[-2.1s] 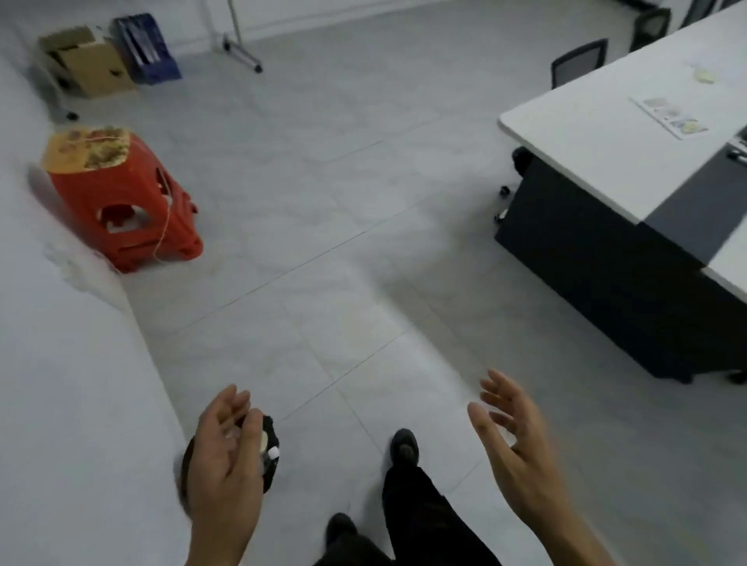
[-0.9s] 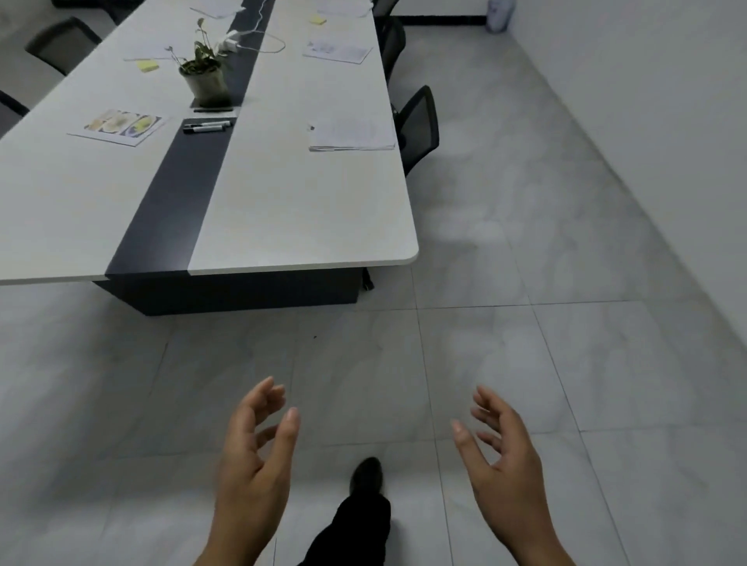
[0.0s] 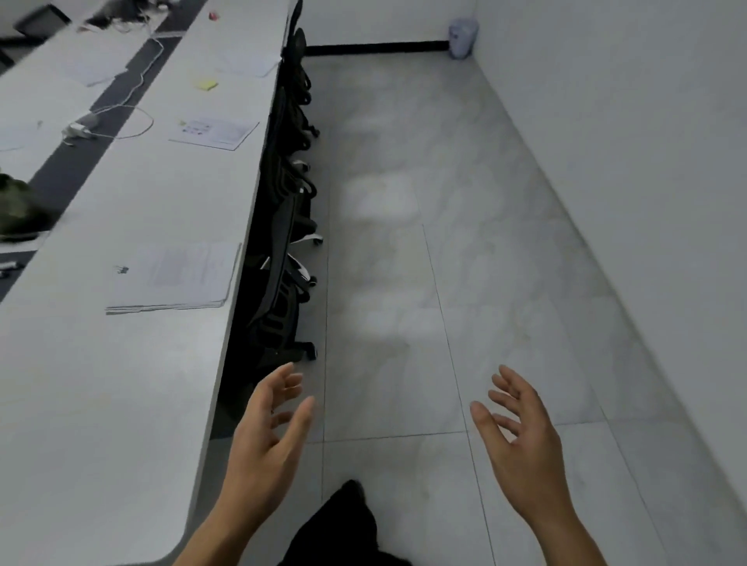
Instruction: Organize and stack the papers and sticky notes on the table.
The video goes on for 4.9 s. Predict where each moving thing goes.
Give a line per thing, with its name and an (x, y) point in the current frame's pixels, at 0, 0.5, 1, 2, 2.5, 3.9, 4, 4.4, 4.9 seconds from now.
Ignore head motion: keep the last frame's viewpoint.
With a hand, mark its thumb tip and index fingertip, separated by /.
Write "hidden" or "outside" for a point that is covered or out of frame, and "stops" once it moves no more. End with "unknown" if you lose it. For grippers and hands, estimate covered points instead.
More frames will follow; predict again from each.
blank paper stack with small teal clip: (249, 64) (249, 64) (249, 64) (249, 64) (249, 64) (255, 64) (258, 63) (256, 44) (265, 12)
yellow sticky note pad: (207, 84) (207, 84) (207, 84) (207, 84) (207, 84) (239, 79) (240, 79) (239, 74) (261, 40)
left hand: (310, 400)/(298, 365) (371, 183)/(361, 170) (393, 78)/(382, 74) outside (259, 13)/(246, 16) (245, 68)/(233, 75) (246, 68)/(234, 75) (243, 62)/(227, 72) (264, 30)/(252, 33)
right hand: (474, 408)/(497, 369) (490, 189)/(502, 166) (460, 96)/(467, 81) outside (278, 11)/(270, 8) (270, 60)/(276, 56) (272, 59)/(278, 59) (268, 46)/(265, 49) (274, 21)/(270, 22)

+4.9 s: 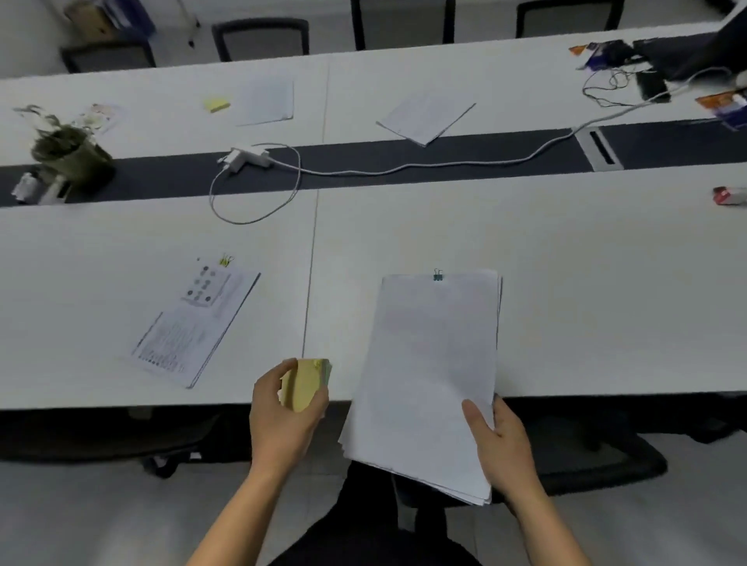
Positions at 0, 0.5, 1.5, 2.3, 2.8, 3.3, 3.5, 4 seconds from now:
blank paper stack with small teal clip: (428, 379) (216, 438) outside outside outside outside stops
yellow sticky note pad: (306, 383) outside outside outside outside outside outside outside
left hand: (325, 389)/(296, 360) outside outside outside outside outside outside outside
right hand: (465, 402)/(462, 388) (236, 470)/(235, 440) outside outside outside outside outside outside

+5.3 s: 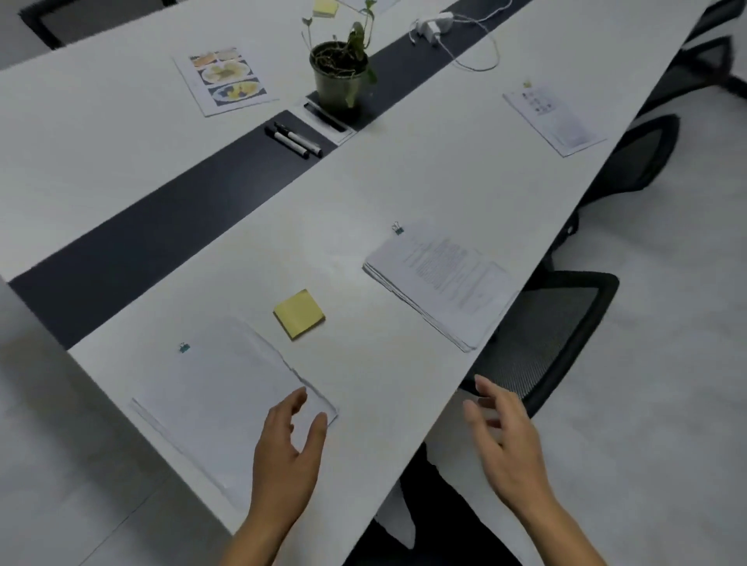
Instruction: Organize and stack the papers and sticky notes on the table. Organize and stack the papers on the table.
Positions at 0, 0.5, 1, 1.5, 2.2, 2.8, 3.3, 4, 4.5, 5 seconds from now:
diagram handout with yellow clip: (553, 119) (553, 119) (553, 119) (553, 119) (553, 119) (552, 134) (580, 138) (572, 140) (542, 165) (523, 207)
left hand: (321, 415)/(309, 386) (573, 384)/(552, 354) (725, 311)/(698, 285) (742, 129)/(719, 112) (648, 75)/(629, 67) (623, 84)/(603, 78) (645, 76)/(629, 68) (641, 125)/(624, 121) (500, 234)/(472, 241) (471, 284)/(427, 313)
right hand: (469, 404)/(473, 376) (714, 417)/(733, 382) outside outside (593, 98)/(586, 91) (575, 134)/(585, 132) (607, 145)/(604, 150) (602, 150)/(594, 150) (569, 176)/(560, 175) (560, 208)/(559, 208)

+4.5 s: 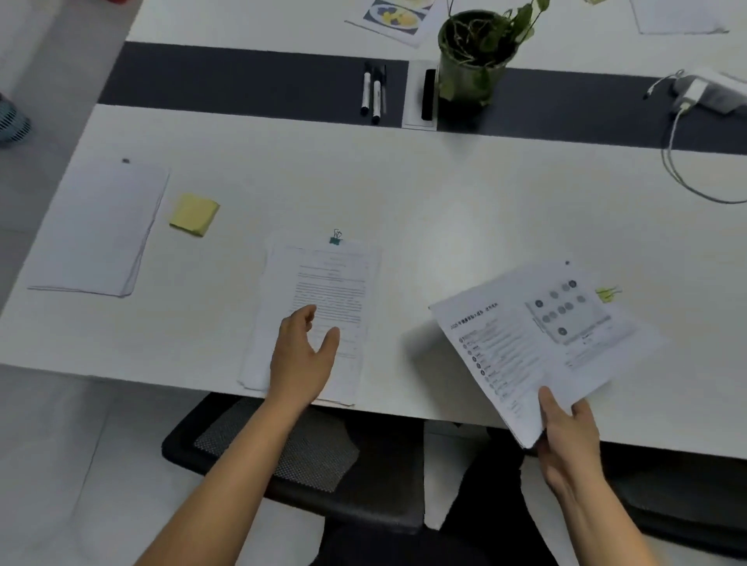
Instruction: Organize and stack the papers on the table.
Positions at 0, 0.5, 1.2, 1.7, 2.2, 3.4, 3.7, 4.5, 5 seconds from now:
diagram handout with yellow clip: (543, 344) (457, 354) (469, 342) (351, 339) (174, 345) (225, 291) (190, 294) (159, 246) (149, 240)
thick text document with teal clip: (315, 317) (322, 325) (323, 356) (137, 419) outside (80, 224) (89, 222) (127, 173) (130, 179)
left hand: (334, 328)/(314, 304) (316, 346)/(253, 318) (308, 385)/(301, 363) (127, 459)/(104, 437) outside (51, 233)/(61, 220) (47, 232)/(64, 218) (37, 229)/(57, 220) (9, 221)/(26, 208)
right hand: (542, 388)/(549, 378) (477, 400)/(478, 399) (507, 396)/(505, 380) (393, 385)/(389, 368) (133, 425)/(128, 410) (135, 314)/(149, 305) (110, 301)/(121, 291) (113, 258)/(146, 254) (91, 260)/(134, 249)

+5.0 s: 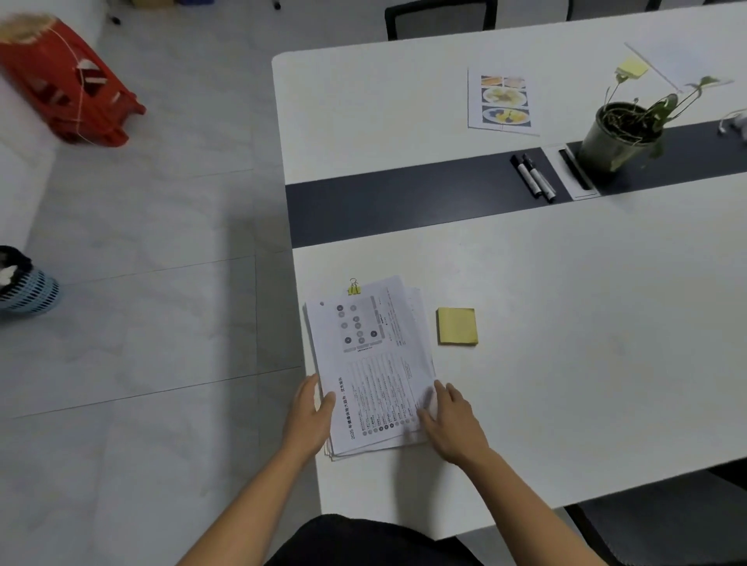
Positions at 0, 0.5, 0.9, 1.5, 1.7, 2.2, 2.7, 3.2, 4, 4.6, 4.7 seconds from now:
diagram handout with yellow clip: (371, 365) (390, 350) (390, 350) (390, 350) (390, 350) hidden hidden hidden hidden hidden hidden
left hand: (331, 391)/(321, 372) (155, 509)/(133, 478) outside outside outside (31, 8)/outside outside outside outside outside outside
right hand: (422, 404)/(438, 379) (367, 438)/(375, 399) (168, 440)/(198, 387) (146, 255)/(167, 226) (137, 154)/(158, 131) (170, 24)/(183, 11) outside outside outside outside outside

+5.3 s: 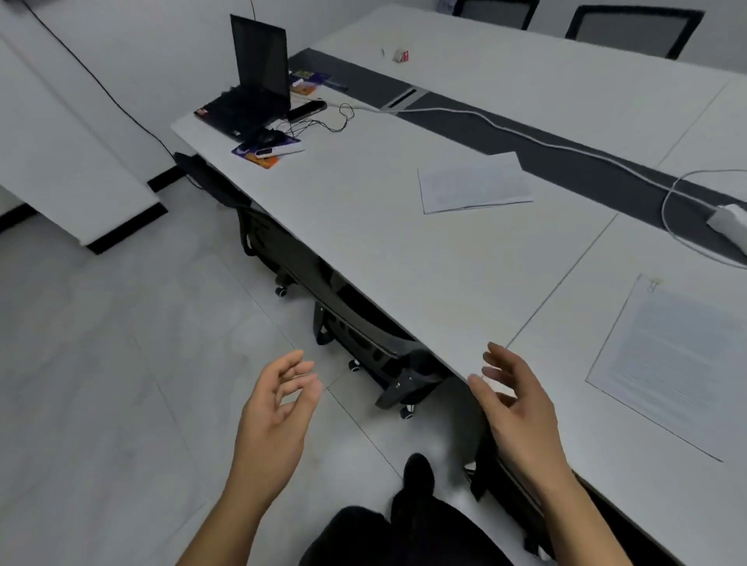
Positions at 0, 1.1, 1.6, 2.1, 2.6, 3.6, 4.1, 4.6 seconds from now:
printed table form with paper clip: (474, 184) (472, 180) (455, 259) (437, 261) (474, 286) (531, 308) (548, 286) (587, 372)
text document with yellow clip: (677, 364) (677, 364) (677, 364) (677, 364) (677, 364) (639, 340) (684, 349) outside
left hand: (312, 378)/(303, 351) (446, 191)/(449, 179) (430, 266)/(429, 256) (422, 254)/(404, 230) (441, 262)/(445, 260) (503, 289)/(502, 286) (515, 257)/(521, 250) (550, 336)/(557, 335)
right hand: (475, 377)/(488, 345) (490, 262)/(511, 246) (497, 260)/(517, 254) (487, 272)/(511, 265) (535, 309)/(570, 308) (659, 360)/(665, 377) (723, 392)/(705, 383) outside

